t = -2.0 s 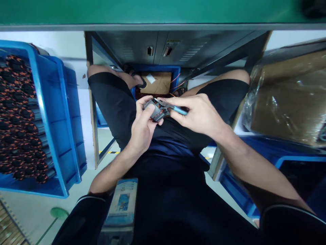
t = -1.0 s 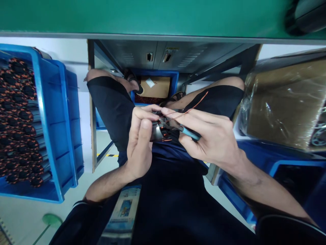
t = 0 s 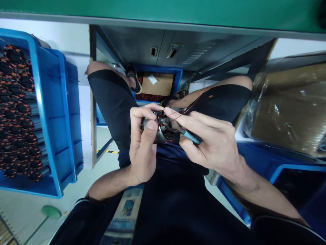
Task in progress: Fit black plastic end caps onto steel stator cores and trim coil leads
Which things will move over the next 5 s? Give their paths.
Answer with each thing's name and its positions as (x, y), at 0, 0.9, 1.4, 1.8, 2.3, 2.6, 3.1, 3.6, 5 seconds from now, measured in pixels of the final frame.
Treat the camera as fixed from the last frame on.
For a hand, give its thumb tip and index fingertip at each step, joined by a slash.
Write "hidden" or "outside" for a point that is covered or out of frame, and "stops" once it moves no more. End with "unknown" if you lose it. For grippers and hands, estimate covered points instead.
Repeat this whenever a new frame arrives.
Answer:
copper-wound stator: hidden hidden (170, 112) hidden (177, 117) (182, 121) (164, 116) (154, 112) (32, 116)
blue-handled wire cutters: (185, 133) (186, 131) (187, 132) (189, 135) (215, 127) (219, 128) (186, 134) (177, 122) (166, 118)
left hand: (156, 117)/(154, 121) (155, 114)/(153, 118) (156, 119)/(154, 119) (158, 120)/(156, 121) (161, 121)/(158, 121) (169, 126)/(168, 126) (156, 119)/(154, 119) (153, 110)/(150, 112) (50, 118)/(49, 104)
right hand: (184, 130)/(163, 112) (183, 130)/(163, 104) (184, 130)/(166, 106) (184, 133)/(166, 106) (178, 131)/(176, 119) (171, 122)/(172, 124) (182, 130)/(166, 108) (170, 120)/(156, 108) (152, 123)/(153, 118)

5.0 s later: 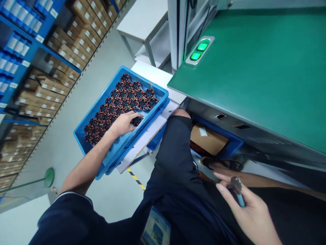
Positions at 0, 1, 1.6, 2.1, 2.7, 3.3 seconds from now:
copper-wound stator: (136, 120) (141, 113) (132, 108) hidden hidden hidden
blue-handled wire cutters: (237, 191) (151, 121) (125, 98) (125, 98) hidden hidden
left hand: (137, 124)/(141, 116) (145, 120)/(146, 117) (145, 120)/(145, 120) unknown
right hand: (216, 182)/(215, 177) (151, 128)/(146, 110) (138, 117)/(138, 114) unknown

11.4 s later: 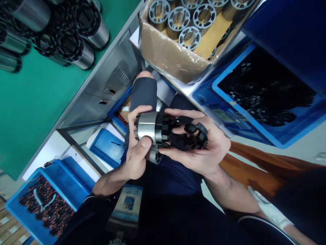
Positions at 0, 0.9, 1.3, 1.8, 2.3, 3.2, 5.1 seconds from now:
steel stator core: (148, 127) (142, 124) (142, 122) (128, 118) (108, 120) hidden hidden
steel stator core: (154, 156) (150, 150) (149, 150) (145, 140) (131, 141) hidden hidden
black plastic end cap: (164, 128) (156, 125) (156, 119) (137, 116) (119, 118) hidden hidden
black plastic end cap: (190, 134) (187, 130) (167, 140) (176, 136) (146, 140) (142, 142) hidden
left hand: (147, 132)/(150, 110) (133, 127)/(147, 106) (130, 122)/(147, 108) (113, 120)/(139, 107) (115, 123)/(150, 87) unknown
right hand: (152, 150)/(172, 133) (159, 157)/(165, 133) (151, 153)/(156, 141) (166, 148)/(171, 136) (141, 159)/(150, 134) (134, 166)/(138, 124) outside

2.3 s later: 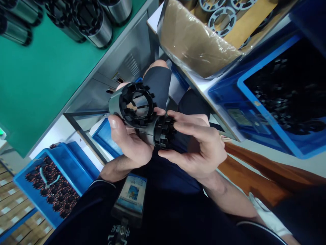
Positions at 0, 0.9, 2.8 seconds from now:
right hand: (156, 151)/(172, 124) (147, 157)/(158, 113) outside

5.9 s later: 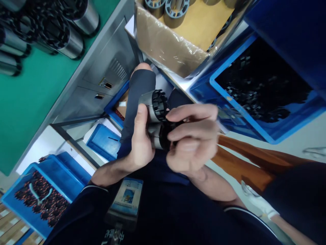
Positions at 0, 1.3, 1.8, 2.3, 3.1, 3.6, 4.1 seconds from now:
steel stator core: (148, 107) (129, 100) (128, 98) (128, 97) (123, 131) (144, 127) (158, 124)
steel stator core: (155, 135) (137, 132) (136, 129) (136, 127) (145, 152) (153, 146) (159, 142)
black plastic end cap: (160, 105) (142, 98) (142, 97) (142, 96) hidden hidden hidden
black plastic end cap: (167, 135) (151, 131) (150, 130) (147, 127) hidden hidden hidden
left hand: (139, 96)/(162, 108) (109, 87)/(143, 104) unknown
right hand: (160, 137)/(161, 127) (148, 148)/(151, 118) (143, 147)/(149, 122) (142, 141)/(147, 115) (137, 161)/(144, 132) (242, 97)/(223, 86) (230, 97)/(226, 88)

